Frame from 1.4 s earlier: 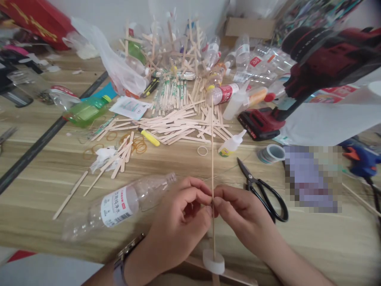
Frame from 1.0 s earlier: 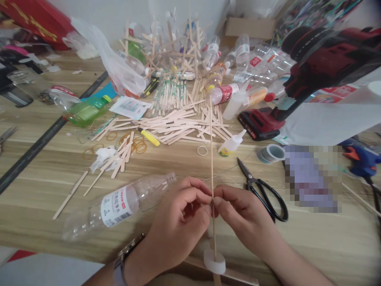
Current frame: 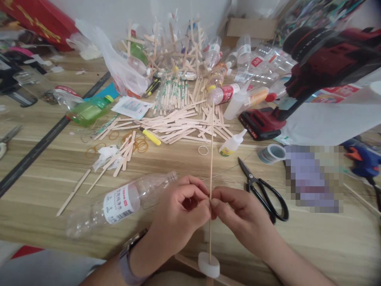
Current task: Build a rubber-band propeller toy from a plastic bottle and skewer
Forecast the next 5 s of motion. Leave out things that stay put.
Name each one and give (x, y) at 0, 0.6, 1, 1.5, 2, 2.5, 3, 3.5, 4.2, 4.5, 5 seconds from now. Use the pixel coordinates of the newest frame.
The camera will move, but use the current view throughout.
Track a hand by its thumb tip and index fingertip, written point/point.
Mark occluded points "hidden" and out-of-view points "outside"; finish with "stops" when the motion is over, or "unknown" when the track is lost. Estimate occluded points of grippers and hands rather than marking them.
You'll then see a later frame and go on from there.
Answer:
wooden skewer with white cap and stick propeller: (210, 222) (204, 213) (202, 207) (202, 209) (208, 212) (209, 208) (214, 214) (231, 210) (273, 215) (262, 168) (243, 164)
thin tan string: (226, 171) (221, 174) (219, 174) (216, 175) (216, 178) (197, 183) (200, 186) (202, 187) (216, 193) (210, 178) (218, 177)
left hand: (208, 204)/(209, 215) (204, 197)/(204, 208) (199, 192)/(201, 201) (200, 192)/(202, 201) (197, 184)/(205, 185) (177, 180)/(171, 197) (184, 189)/(188, 192) (172, 195)/(163, 208) (165, 162)/(179, 158) (162, 167)/(175, 168) (183, 194)/(205, 182)
right hand: (212, 199)/(216, 218) (208, 199)/(209, 224) (203, 196)/(210, 219) (196, 214)/(206, 229) (201, 213)/(209, 226) (202, 204)/(212, 219) (205, 199)/(216, 211) (220, 195)/(226, 206) (260, 199)/(273, 221) (246, 174)/(233, 170) (261, 156)/(250, 160)

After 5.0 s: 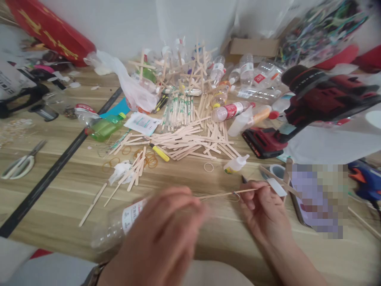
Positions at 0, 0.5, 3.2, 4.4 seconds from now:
wooden skewer with white cap and stick propeller: (245, 191) (241, 189) (236, 196) (225, 195)
clear plastic bottle with white and red label: (133, 218) (133, 218) hidden (181, 229)
thin tan string: (223, 201) (216, 201) (226, 219) hidden
right hand: (261, 187)/(252, 187) (258, 187)/(252, 185) (243, 190)/(237, 189) (225, 186)/(227, 186)

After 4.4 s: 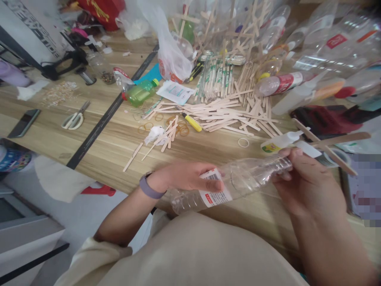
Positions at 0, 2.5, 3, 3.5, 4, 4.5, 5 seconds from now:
wooden skewer with white cap and stick propeller: (280, 161) (250, 145) (208, 132) (216, 132) (241, 164) (253, 175) (235, 170)
clear plastic bottle with white and red label: (226, 183) (226, 168) (207, 152) (210, 152) (223, 176) stops
thin tan string: hidden hidden (234, 195) (243, 200) (251, 205) (252, 207) (254, 210)
left hand: (230, 189)/(221, 188) (214, 198)/(225, 152) (201, 164)/(207, 141) (209, 163)/(210, 142) (220, 191)/(222, 161) unknown
right hand: (287, 149)/(281, 155) (257, 203)/(228, 159) unknown

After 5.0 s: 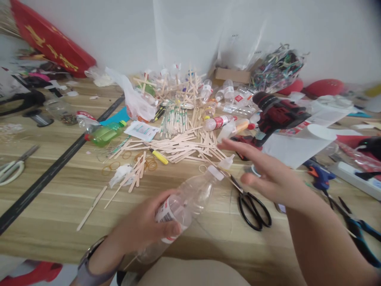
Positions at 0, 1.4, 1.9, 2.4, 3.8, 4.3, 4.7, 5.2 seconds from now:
wooden skewer with white cap and stick propeller: (192, 199) (207, 194) (206, 184) (210, 190) (186, 180) (181, 178) (176, 172) (164, 178)
clear plastic bottle with white and red label: (180, 211) (196, 210) (193, 199) (197, 208) (179, 193) (175, 191) (169, 186) (158, 184)
thin tan string: (208, 234) hidden hidden hidden (209, 238) (206, 240) (192, 197) (201, 198)
left hand: (181, 226)/(183, 194) (177, 252)/(197, 224) (183, 228)/(176, 193) (191, 262)/(196, 199) (184, 221)/(179, 202) (179, 221)/(175, 202) (171, 216)/(168, 199) (153, 199)/(148, 185)
right hand: (236, 174)/(222, 143) (235, 159)/(222, 163) (217, 152)/(213, 158) (225, 161)/(220, 170) unknown

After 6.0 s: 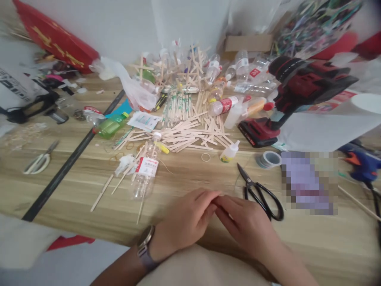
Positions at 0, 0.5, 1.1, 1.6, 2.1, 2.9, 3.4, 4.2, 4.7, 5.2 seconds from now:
thin tan string: (171, 173) (205, 195) (207, 197) (207, 192) (206, 182) (209, 185) (207, 182) (172, 171) stops
black scissors: (259, 193) (259, 193) (259, 193) (251, 192) (254, 230) (251, 211) (267, 200) stops
small white plastic ring: (205, 157) (205, 157) (205, 157) (205, 157) (205, 157) (205, 157) (205, 157) (200, 178) (201, 182) (204, 187)
left hand: (213, 206)/(225, 196) (202, 195)/(206, 195) (205, 198)/(204, 204) (202, 199)/(199, 203) (200, 180)/(199, 187) (203, 184)/(201, 191) (201, 180)/(199, 188) (199, 176)/(197, 184) (202, 177)/(198, 188) (208, 185)/(207, 195)
right hand: (217, 205)/(212, 210) (215, 196)/(208, 197) (212, 198)/(206, 201) (254, 199)/(252, 185) (268, 239)/(231, 224) (234, 204)/(239, 197) (223, 177)/(221, 180) (206, 178)/(202, 184) (206, 180)/(203, 181) (208, 184)/(205, 190)

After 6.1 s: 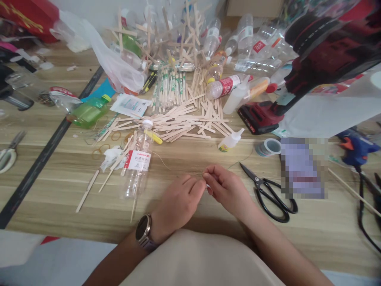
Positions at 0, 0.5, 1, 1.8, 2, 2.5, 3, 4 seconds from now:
small white plastic ring: (206, 185) (209, 187) (203, 177) (201, 173) (203, 175) (201, 175) (203, 175) (206, 183)
left hand: (202, 186)/(202, 193) (204, 187)/(205, 193) (205, 178)/(199, 186) (205, 174)/(197, 182) (204, 174)/(197, 182) (204, 180)/(202, 183) (196, 179)/(199, 180) (210, 188)/(207, 187)
right hand: (204, 174)/(205, 181) (205, 172)/(205, 178) (212, 171)/(212, 177) (208, 180)/(202, 181) (208, 183)/(204, 184) (209, 180)/(205, 182) (210, 179)/(207, 181) (213, 178)/(206, 183)

